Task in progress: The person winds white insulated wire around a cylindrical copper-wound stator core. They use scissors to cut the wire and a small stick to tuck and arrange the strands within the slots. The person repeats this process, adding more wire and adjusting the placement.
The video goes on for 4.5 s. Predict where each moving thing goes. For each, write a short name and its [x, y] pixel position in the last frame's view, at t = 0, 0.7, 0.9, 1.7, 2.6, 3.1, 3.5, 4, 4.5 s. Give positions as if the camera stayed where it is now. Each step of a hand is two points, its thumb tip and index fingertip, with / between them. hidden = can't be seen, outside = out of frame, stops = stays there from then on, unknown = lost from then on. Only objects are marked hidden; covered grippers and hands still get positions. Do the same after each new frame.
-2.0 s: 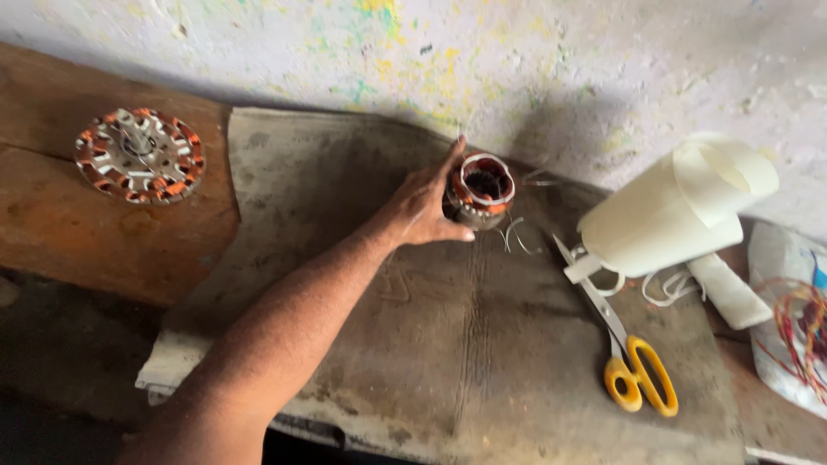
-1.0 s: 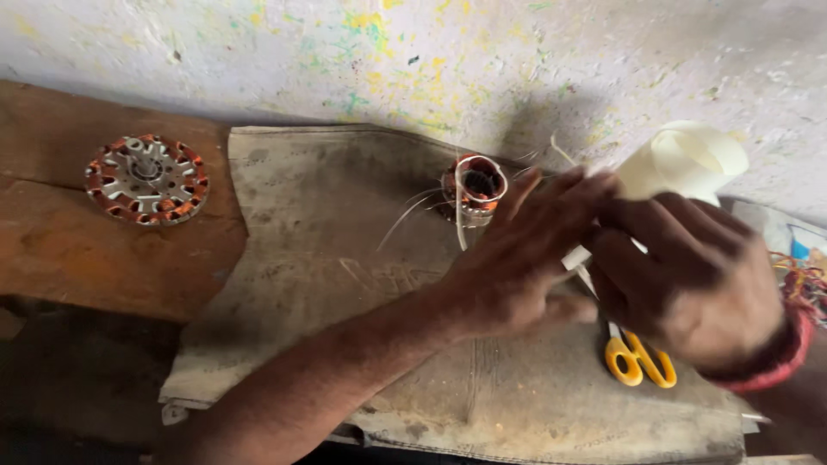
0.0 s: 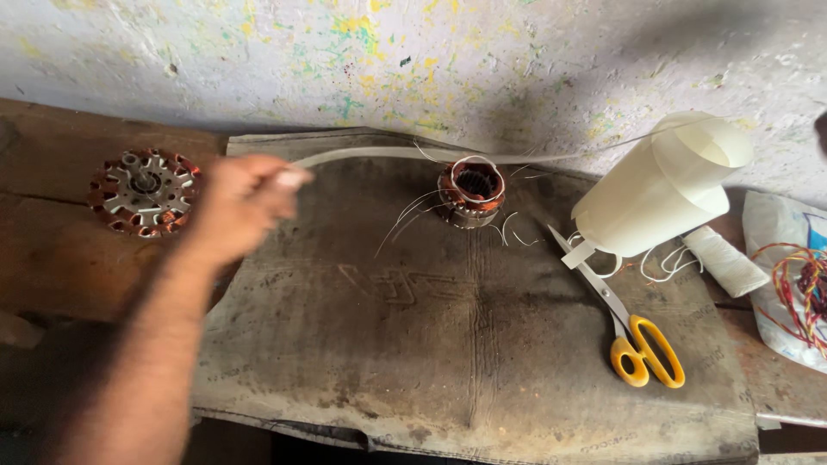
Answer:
yellow-handled scissors: [623, 318] [623, 318] [623, 318] [646, 303] [692, 287] [805, 292] [733, 282] [651, 271] [577, 261]
long white insulation sleeve: [517, 159] [541, 248] [518, 238] [547, 186] [582, 149] [571, 217] [596, 200] [615, 258] [558, 381]
left hand: [297, 179]/[309, 175] [501, 278]/[496, 276] [444, 251]/[451, 244] [508, 202]/[513, 192] [465, 144]/[472, 139] [463, 166]/[467, 162] [463, 169]/[468, 164] [476, 180]/[482, 174] [466, 172]/[469, 164]
right hand: [782, 180]/[780, 166] [584, 213]/[566, 227] [605, 211]/[590, 226] [628, 347]/[638, 316] [630, 292]/[601, 293] [608, 232]/[592, 233] [610, 275]/[600, 270] [621, 342]/[602, 320] [592, 323]/[545, 278]

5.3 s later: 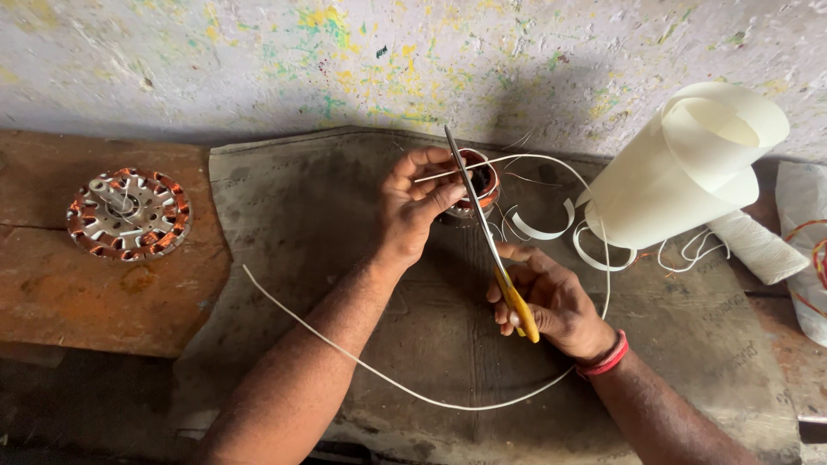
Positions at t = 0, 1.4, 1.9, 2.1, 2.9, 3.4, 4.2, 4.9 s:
yellow-handled scissors: [498, 262] [501, 272] [504, 274] [505, 275] [545, 267] [541, 270] [540, 269] [503, 273]
long white insulation sleeve: [549, 385] [544, 392] [546, 394] [547, 395] [535, 394] [534, 400] [517, 397] [514, 418]
short white sleeve piece: hidden hidden hidden hidden [389, 158] [409, 179] [359, 201] [359, 201]
left hand: [456, 190]/[447, 164] [448, 185]/[444, 171] [441, 182]/[442, 172] [440, 182]/[441, 174] [408, 166]/[406, 158] [431, 191]/[430, 181] [379, 150]/[366, 139] [462, 201]/[456, 190]
right hand: [520, 311]/[499, 250] [518, 316]/[493, 251] [526, 315]/[491, 255] [525, 316]/[492, 257] [566, 303]/[517, 248] [547, 306]/[519, 249] [549, 303]/[518, 247] [528, 320]/[497, 258]

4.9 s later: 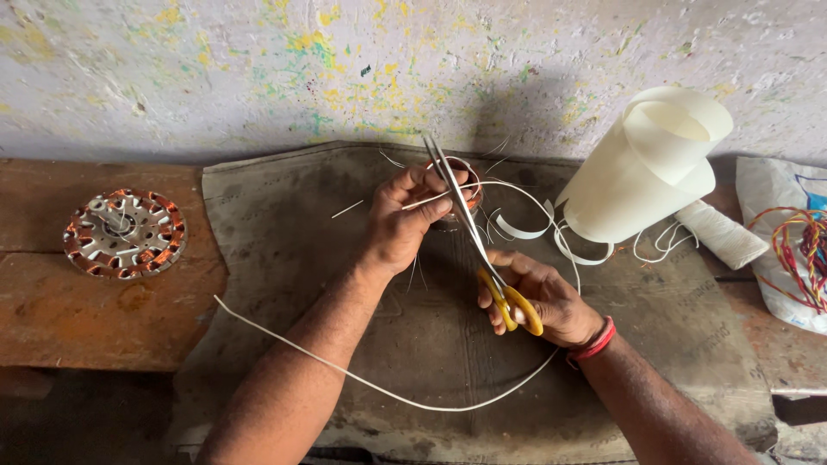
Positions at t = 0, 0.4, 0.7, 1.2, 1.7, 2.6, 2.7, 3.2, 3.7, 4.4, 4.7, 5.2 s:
yellow-handled scissors: [486, 258] [486, 259] [490, 259] [589, 237] [581, 242] [563, 220] [563, 218] [620, 206] stops
long white insulation sleeve: [504, 394] [506, 393] [508, 394] [495, 387] [496, 405] [522, 368] stops
short white sleeve piece: hidden hidden [413, 182] [444, 221] [411, 217] [395, 184] [397, 184] [475, 229] [514, 177] stops
left hand: [447, 202]/[441, 192] [440, 198]/[441, 188] [435, 191]/[437, 187] [453, 238]/[452, 240] [420, 239]/[425, 236] [409, 206]/[409, 203] [412, 206]/[411, 202] [458, 234]/[459, 224] [464, 229]/[468, 215] [468, 226]/[465, 223] [475, 239]/[471, 230] [453, 224]/[450, 218]
right hand: [515, 311]/[483, 256] [516, 308]/[483, 260] [517, 306]/[486, 260] [582, 276]/[576, 232] [575, 282]/[595, 266] [555, 237]/[570, 219] [554, 244]/[570, 233] [472, 240]/[471, 226] [521, 166]/[522, 164] [524, 167]/[520, 166] [524, 166]/[520, 167] [518, 171]/[516, 168]

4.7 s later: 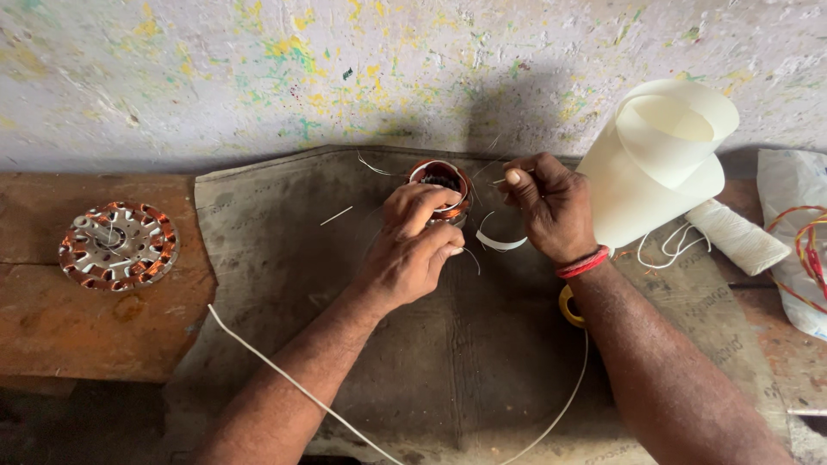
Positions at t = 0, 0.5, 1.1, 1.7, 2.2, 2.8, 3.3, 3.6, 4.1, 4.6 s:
short white sleeve piece: [507, 180] [500, 181] [498, 189] hidden hidden hidden hidden hidden hidden [491, 193]
left hand: [459, 252]/[452, 243] [423, 242]/[418, 236] [371, 160]/[382, 147] [363, 167]/[356, 138] [363, 198]/[366, 184] [366, 193]/[368, 192] [402, 246]/[399, 254] [399, 246]/[413, 249] [429, 244]/[431, 228] [451, 279]/[441, 254]
right hand: [511, 173]/[508, 173] [504, 178]/[503, 174] [477, 201]/[476, 228] [496, 182]/[489, 210] [483, 209]/[481, 214] [432, 245]/[439, 237] [431, 252]/[436, 241] [438, 232]/[437, 219] [487, 190]/[481, 179] [487, 189]/[487, 172]

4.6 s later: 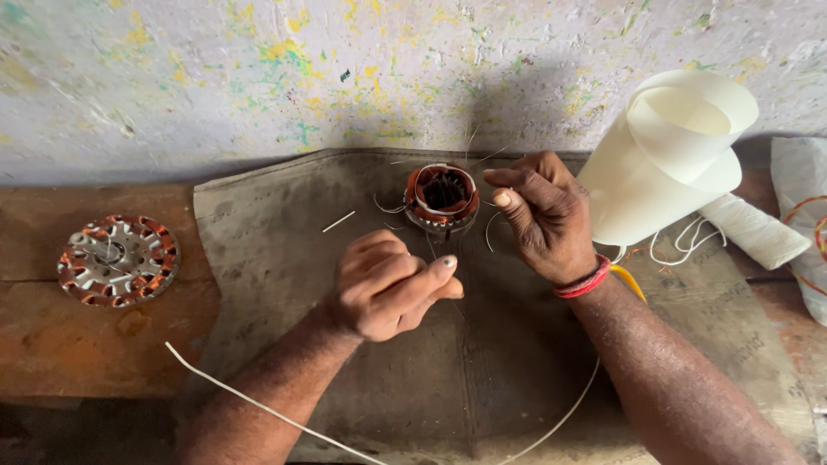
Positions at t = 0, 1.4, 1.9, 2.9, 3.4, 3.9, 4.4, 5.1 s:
short white sleeve piece: [499, 198] [491, 212] [491, 218] [476, 232] [506, 204] stops
left hand: [460, 290]/[448, 265] [456, 241]/[450, 229] [452, 239]/[441, 242] [456, 248]/[450, 236] [448, 243]/[440, 244] stops
right hand: [494, 194]/[493, 176] [489, 222]/[485, 212] [489, 224]/[492, 217] [465, 244]/[465, 243] [506, 198]/[506, 199] [500, 205]/[504, 181] stops

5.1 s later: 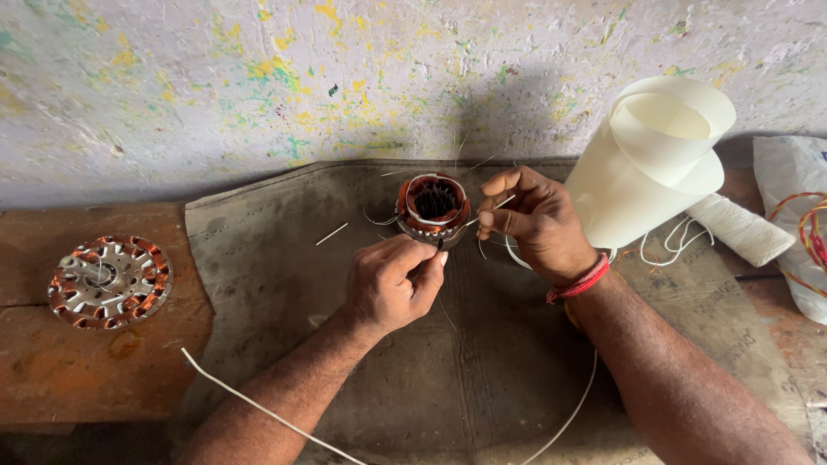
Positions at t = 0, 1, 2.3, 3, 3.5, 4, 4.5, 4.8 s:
short white sleeve piece: [491, 211] [480, 227] [478, 226] [458, 226] [458, 236] [434, 243] [436, 229] [432, 227]
left hand: [441, 255]/[430, 257] [448, 255]/[439, 248] [442, 244]/[437, 231] [435, 243]/[431, 236] [458, 258]/[442, 218] [440, 259]/[433, 229] [432, 237]/[430, 226] [442, 242]/[437, 227]
right hand: [486, 216]/[487, 193] [476, 237]/[474, 205] [470, 242]/[477, 185] [481, 234]/[481, 187] [480, 242]/[480, 235] [477, 263]/[477, 255] [529, 174]/[521, 185] [477, 245]/[489, 237]

